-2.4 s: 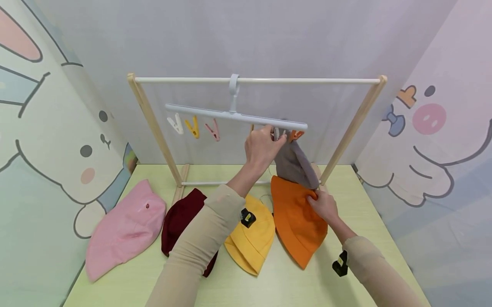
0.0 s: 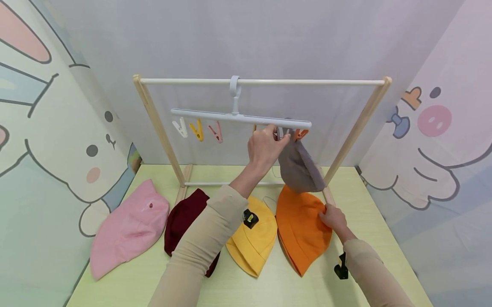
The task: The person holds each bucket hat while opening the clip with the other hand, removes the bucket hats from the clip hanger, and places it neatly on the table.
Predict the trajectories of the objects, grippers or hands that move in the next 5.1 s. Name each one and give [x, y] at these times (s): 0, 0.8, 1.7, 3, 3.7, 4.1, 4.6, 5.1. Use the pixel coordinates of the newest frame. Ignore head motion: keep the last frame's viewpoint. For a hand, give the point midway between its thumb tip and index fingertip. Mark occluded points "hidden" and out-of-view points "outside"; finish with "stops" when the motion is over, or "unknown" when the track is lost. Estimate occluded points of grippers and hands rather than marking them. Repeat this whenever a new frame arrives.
orange bucket hat: [303, 228] [303, 230] [302, 249] stops
gray bucket hat: [299, 168] [299, 168] [299, 168] [283, 186] [283, 188] [284, 191] [288, 197] [292, 199]
right hand: [326, 216] [326, 207] [321, 191] [298, 182] [299, 182] [300, 184] [304, 185] [307, 185]

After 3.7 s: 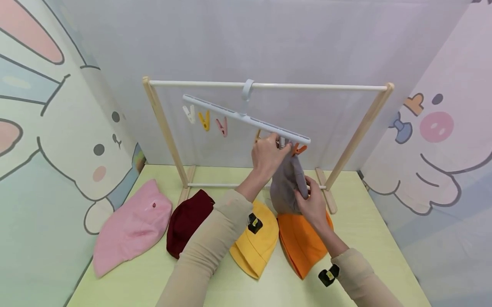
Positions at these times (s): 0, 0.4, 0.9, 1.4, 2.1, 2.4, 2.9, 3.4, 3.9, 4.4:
gray bucket hat: [288, 187] [288, 189] [293, 195] [296, 196] [298, 200] [300, 203] [297, 211] [293, 215] [295, 217] [298, 216]
left hand: [286, 146] [285, 146] [284, 146] [284, 146] [279, 144] [283, 149] [289, 160] stops
right hand: [301, 184] [302, 187] [306, 188] [309, 188] [308, 191] [309, 192] [304, 197] [299, 200] stops

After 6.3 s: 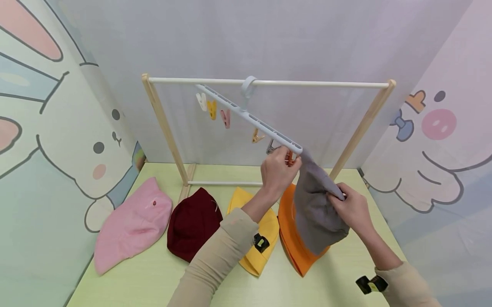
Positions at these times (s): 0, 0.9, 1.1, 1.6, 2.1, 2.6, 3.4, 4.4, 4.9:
gray bucket hat: [319, 206] [345, 210] [352, 211] [366, 215] [375, 218] [374, 220] [360, 212] [355, 214] [362, 222]
light blue clip hanger: [246, 114] [250, 115] [251, 115] [253, 116] stops
left hand: [296, 158] [303, 159] [304, 159] [307, 158] [308, 157] [311, 156] [310, 158] [307, 159] [301, 156]
right hand: [333, 195] [358, 196] [365, 197] [382, 200] [390, 202] [386, 205] [365, 204] [350, 218] [350, 221]

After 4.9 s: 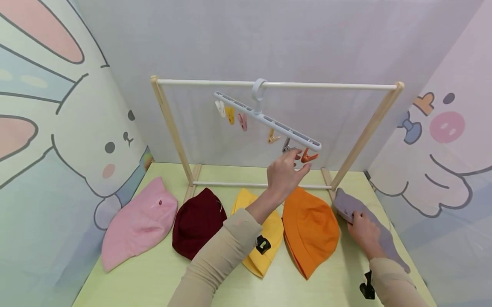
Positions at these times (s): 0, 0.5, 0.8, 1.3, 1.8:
left hand: [308, 158] [292, 162] [281, 165] [261, 175] [240, 179]
right hand: [356, 224] [363, 230] [365, 232] [359, 234] [358, 231]

